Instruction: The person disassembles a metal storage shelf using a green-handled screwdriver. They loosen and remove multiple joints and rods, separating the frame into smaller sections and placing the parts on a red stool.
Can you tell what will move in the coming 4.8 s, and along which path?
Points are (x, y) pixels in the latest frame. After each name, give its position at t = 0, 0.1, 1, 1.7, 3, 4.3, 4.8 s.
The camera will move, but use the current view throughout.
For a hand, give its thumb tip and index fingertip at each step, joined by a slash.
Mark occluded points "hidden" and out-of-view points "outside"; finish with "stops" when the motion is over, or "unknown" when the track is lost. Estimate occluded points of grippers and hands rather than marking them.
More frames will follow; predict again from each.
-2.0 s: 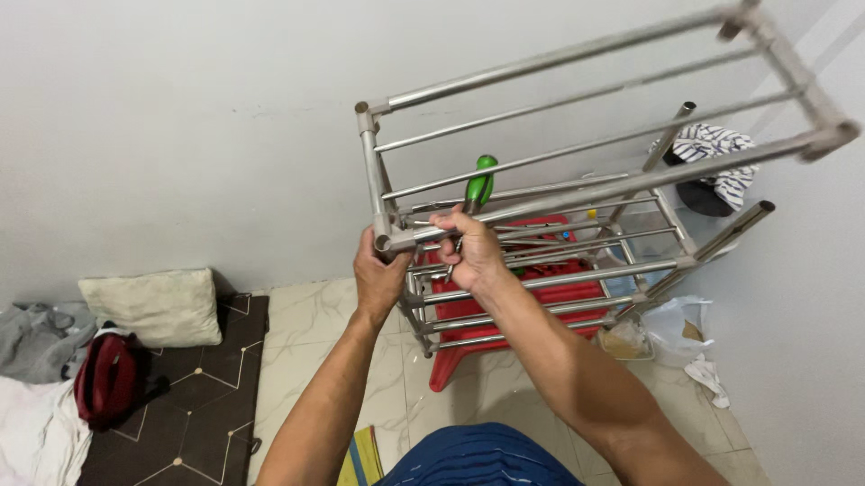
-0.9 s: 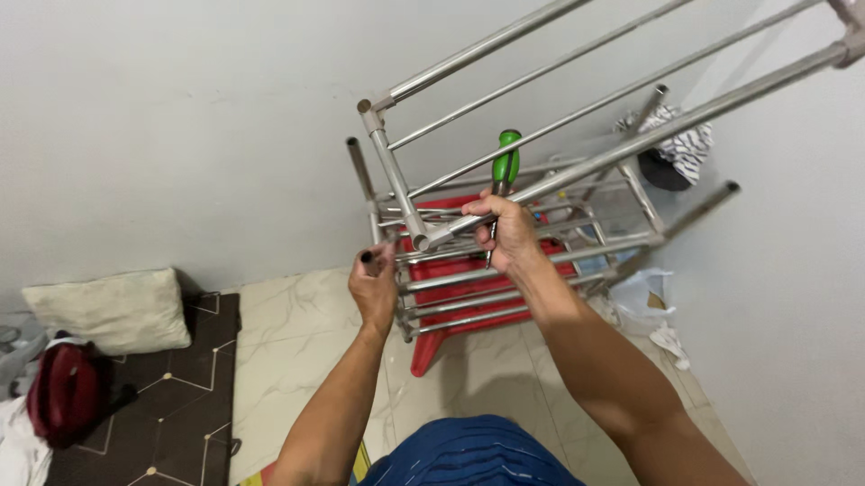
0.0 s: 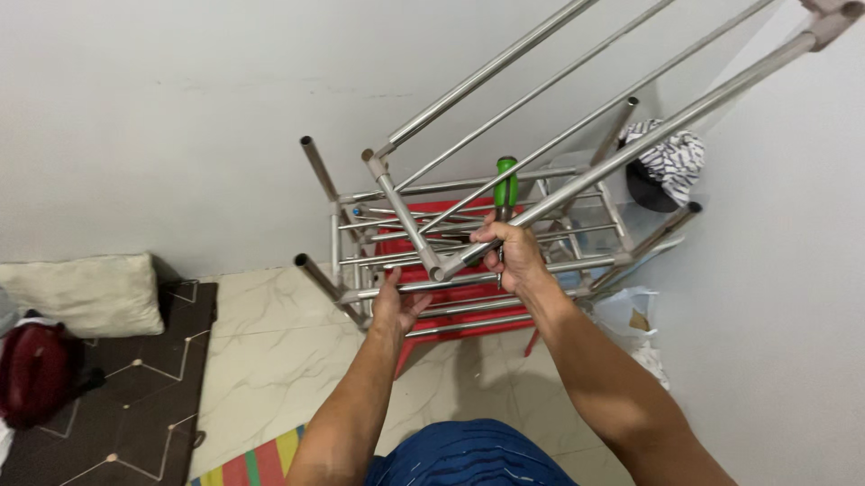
rectangular metal shelf panel: (574, 92) (583, 92) (600, 76) (557, 65) (495, 98) (369, 165) (377, 177)
large green-handled screwdriver: (504, 213) (514, 213) (549, 193) (528, 177) (456, 201) (350, 242) (357, 249)
metal rack frame with upright posts: (480, 250) (481, 246) (505, 229) (549, 211) (357, 219) (255, 251) (268, 259)
left hand: (398, 268)/(402, 276) (411, 266)/(418, 269) (450, 264)/(425, 243) (421, 255)/(396, 226) (284, 270)/(253, 245) (271, 289)/(261, 270) (277, 297)/(268, 278)
right hand: (484, 232)/(489, 221) (495, 232)/(500, 220) (534, 216)/(534, 203) (518, 204)/(515, 189) (448, 219)/(444, 209) (343, 260)/(343, 248) (351, 267)/(351, 254)

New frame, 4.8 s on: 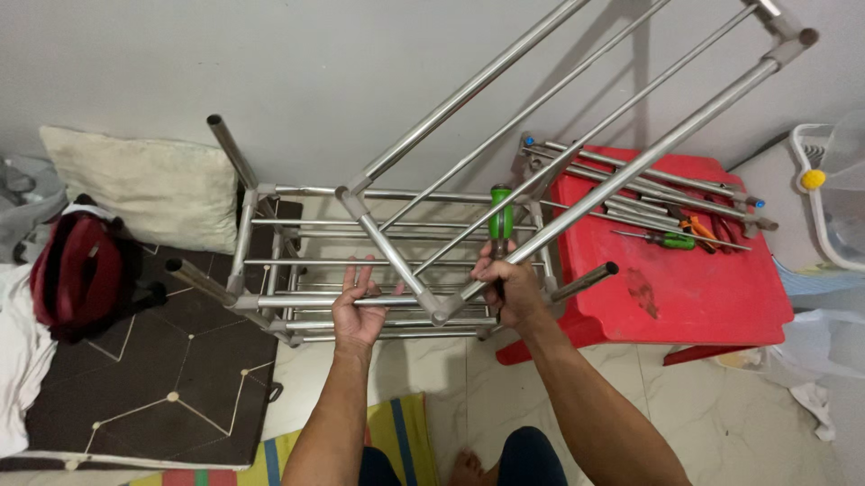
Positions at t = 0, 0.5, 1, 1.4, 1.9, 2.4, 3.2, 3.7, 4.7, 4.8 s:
rectangular metal shelf panel: (557, 135) (567, 143) (666, 89) (836, 49) outside outside outside outside outside outside
large green-handled screwdriver: (500, 244) (500, 255) (559, 244) (750, 233) outside outside outside outside outside outside
metal rack frame with upright posts: (395, 261) (671, 367) stops
left hand: (364, 289)/(350, 257) (357, 290)/(355, 285) (378, 243)/(444, 255) (542, 194)/(553, 229) (634, 185)/(622, 225) (652, 140)/(628, 200) (692, 121)/(654, 148) (716, 65)/(682, 90) outside outside
right hand: (487, 272)/(487, 251) (485, 282)/(487, 262) (537, 280)/(537, 253) (727, 241)/(715, 242) outside outside outside outside outside outside

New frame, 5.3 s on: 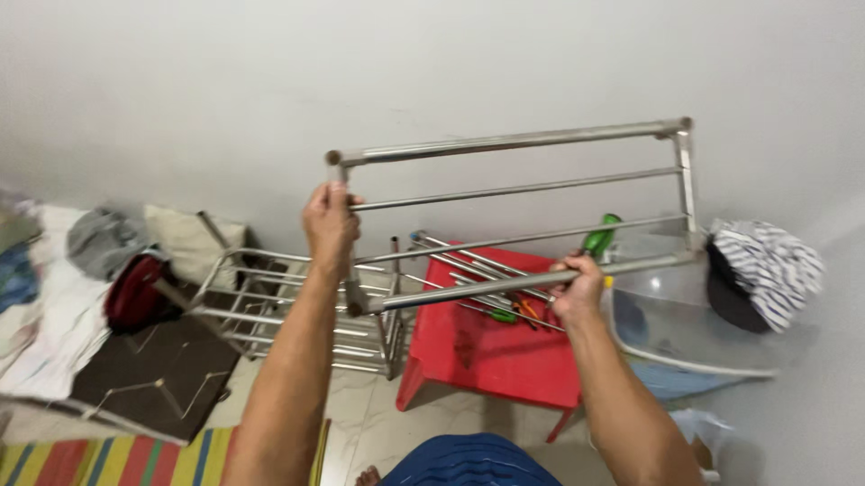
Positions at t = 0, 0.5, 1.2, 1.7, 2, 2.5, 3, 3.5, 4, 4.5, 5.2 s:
rectangular metal shelf panel: (520, 216) (537, 222) (504, 268) (496, 250) (490, 271) (490, 293) (488, 292) (490, 313) (492, 312) (499, 321) (494, 300)
large green-handled screwdriver: (585, 258) (593, 247) (567, 248) (590, 247) (592, 245) (530, 252) (512, 246) (513, 250) (516, 249) (520, 242) (525, 233)
left hand: (339, 184)/(350, 197) (392, 217)/(366, 188) (455, 101)/(465, 145) (449, 167)/(451, 181) (439, 200)/(443, 209) (461, 234)/(461, 245) (468, 234)/(461, 207) (454, 225)/(469, 218) (482, 237)/(469, 220) (470, 210)/(469, 203) (469, 198)/(471, 186)
right hand: (573, 260)/(578, 256) (576, 257)/(578, 250) (549, 264)/(557, 255) (590, 236)/(589, 232) (575, 233)/(590, 226) (492, 250)/(509, 235) (481, 258)/(495, 246) (483, 260)/(499, 250) (485, 261)/(494, 244) (484, 243)/(512, 237) (501, 239)/(511, 229)

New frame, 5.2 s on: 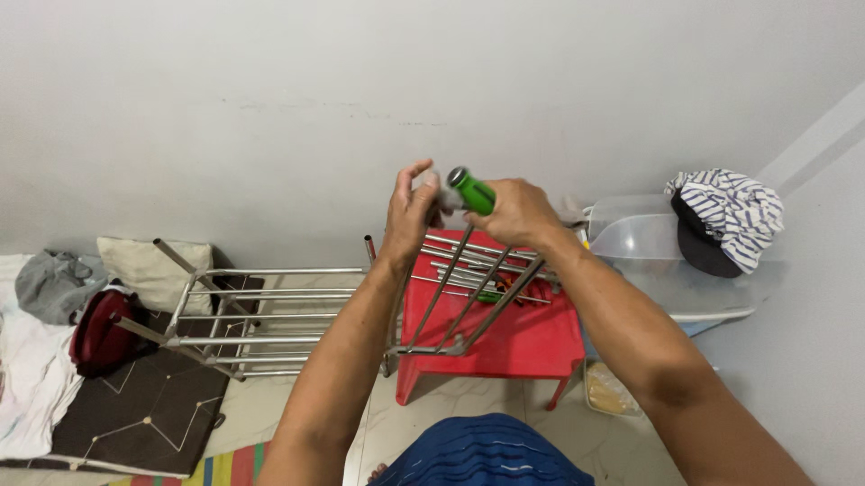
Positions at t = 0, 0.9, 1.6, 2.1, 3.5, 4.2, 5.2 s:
rectangular metal shelf panel: (470, 281) (472, 282) (474, 276) (479, 278) (469, 243) (454, 249) (449, 276)
large green-handled screwdriver: (492, 209) (550, 194) (548, 189) (553, 195) (661, 222) (614, 240) (510, 217)
left hand: (430, 181)/(431, 169) (465, 196)/(468, 195) (468, 179)/(469, 164) (474, 187)/(471, 171) (290, 195)/(284, 206) (314, 209)/(308, 198) (376, 224)/(372, 217)
right hand: (469, 219)/(477, 207) (518, 195)/(514, 199) (510, 181)/(520, 191) (515, 185)/(529, 199) (657, 199)/(635, 210) (598, 216)/(608, 218) (481, 211)/(497, 193)

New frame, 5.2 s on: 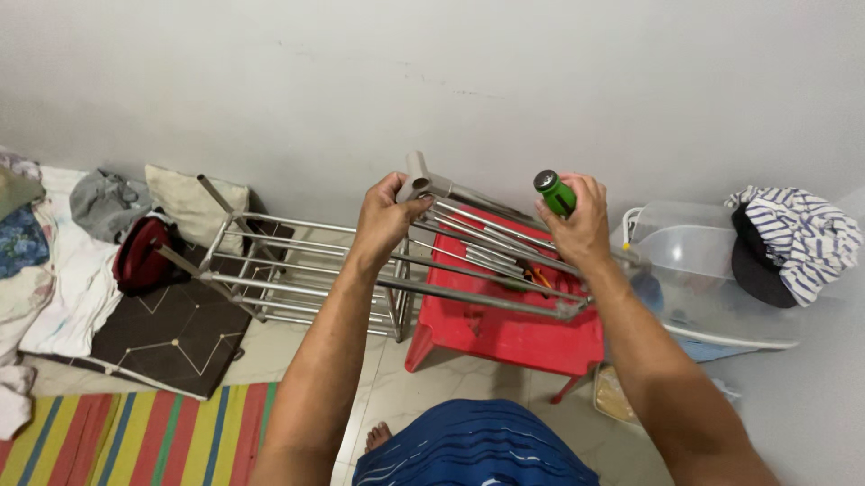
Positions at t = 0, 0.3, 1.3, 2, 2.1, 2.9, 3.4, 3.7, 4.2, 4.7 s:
rectangular metal shelf panel: (493, 263) (506, 262) (531, 224) (522, 209) (515, 209) (473, 214) (477, 239) (478, 259) (475, 263) (463, 262)
large green-handled screwdriver: (568, 213) (553, 223) (559, 176) (560, 166) (559, 163) (557, 215) (567, 242) (566, 263) (564, 263) (556, 260)
left hand: (429, 199)/(426, 190) (419, 201)/(416, 190) (403, 170)/(389, 168) (389, 182)/(355, 186) (385, 183)/(350, 191) (414, 173)/(364, 172) (461, 201)/(406, 187) (471, 220)/(420, 204) (471, 225)/(423, 207) (483, 252)/(473, 235)
right hand: (538, 203)/(559, 187) (519, 218)/(533, 210) (513, 174)/(546, 166) (513, 160)/(546, 154) (515, 157)/(547, 150) (525, 208)/(533, 194) (539, 234)/(547, 223) (541, 253)/(549, 247) (540, 251)/(549, 239) (530, 249)/(540, 238)

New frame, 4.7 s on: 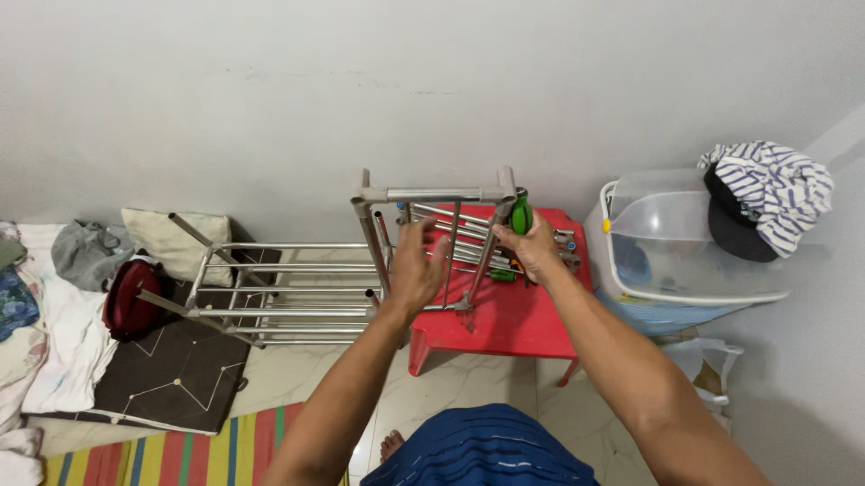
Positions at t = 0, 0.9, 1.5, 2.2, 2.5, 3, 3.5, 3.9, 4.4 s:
rectangular metal shelf panel: (430, 252) (431, 261) (426, 267) (426, 265) (427, 266) (425, 265) (430, 266) stops
large green-handled screwdriver: (522, 235) (491, 257) (487, 241) (475, 219) (478, 235) (477, 237) (481, 228) (482, 224) (490, 228)
left hand: (444, 241)/(431, 224) (458, 219)/(463, 215) (456, 225)/(458, 222) (455, 230)/(457, 221) (455, 229)/(456, 220) (457, 227)/(456, 223) (461, 229)/(461, 228) stops
right hand: (494, 228)/(503, 215) (486, 265)/(482, 253) (486, 244)/(478, 251) (484, 232)/(473, 246) (480, 244)/(468, 256) (488, 250)/(475, 261) (489, 243)/(477, 252) (493, 242)/(480, 247) (501, 243)/(488, 250)

